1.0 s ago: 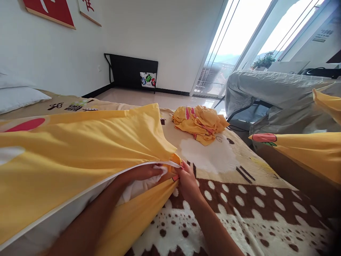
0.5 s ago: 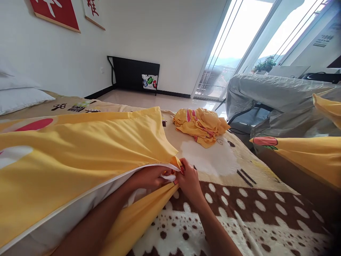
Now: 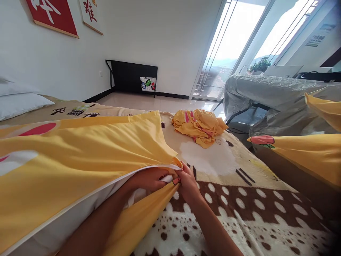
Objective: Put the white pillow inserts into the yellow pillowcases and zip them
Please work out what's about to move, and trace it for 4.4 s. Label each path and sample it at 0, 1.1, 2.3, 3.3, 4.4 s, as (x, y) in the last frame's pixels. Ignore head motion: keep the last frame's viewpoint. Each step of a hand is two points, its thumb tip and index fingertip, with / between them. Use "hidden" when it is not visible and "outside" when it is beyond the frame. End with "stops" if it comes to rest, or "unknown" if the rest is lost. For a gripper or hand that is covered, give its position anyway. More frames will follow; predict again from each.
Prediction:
white pillow insert: (67, 223) (80, 218) (77, 222) stops
left hand: (169, 185)/(177, 183) (173, 174)/(177, 180) (171, 167)/(171, 169) (166, 166)/(171, 165) (174, 169)/(177, 166)
right hand: (172, 167)/(172, 162) (174, 167)/(174, 167) (170, 170)/(171, 174) (173, 166)/(171, 164) (175, 171)/(172, 168)

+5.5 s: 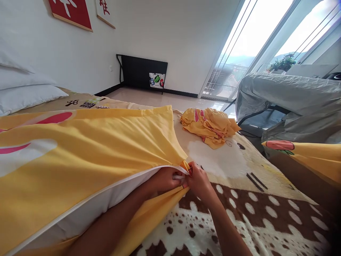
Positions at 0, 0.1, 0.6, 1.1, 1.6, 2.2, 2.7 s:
white pillow insert: (88, 211) (88, 211) (86, 215) (87, 213) (88, 211) (95, 205) (98, 205)
left hand: (179, 181)/(184, 182) (180, 186)/(185, 187) (181, 182)/(188, 178) (180, 177)/(186, 170) (176, 174)/(183, 172) (179, 166)/(181, 164) (181, 167)/(181, 169)
right hand: (188, 175)/(187, 173) (188, 175)/(187, 174) (182, 168)/(182, 166) (181, 167)/(179, 165) (182, 172)/(180, 170) (183, 171)/(180, 170) (182, 169)/(182, 170)

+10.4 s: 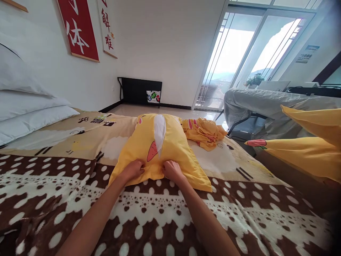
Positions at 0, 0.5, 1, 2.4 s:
left hand: (142, 171)/(144, 170) (143, 174)/(140, 177) (145, 174)/(142, 178) (135, 176)/(134, 178)
right hand: (165, 170)/(165, 171) (166, 177)/(166, 179) (169, 171)/(170, 174) (161, 178)/(158, 178)

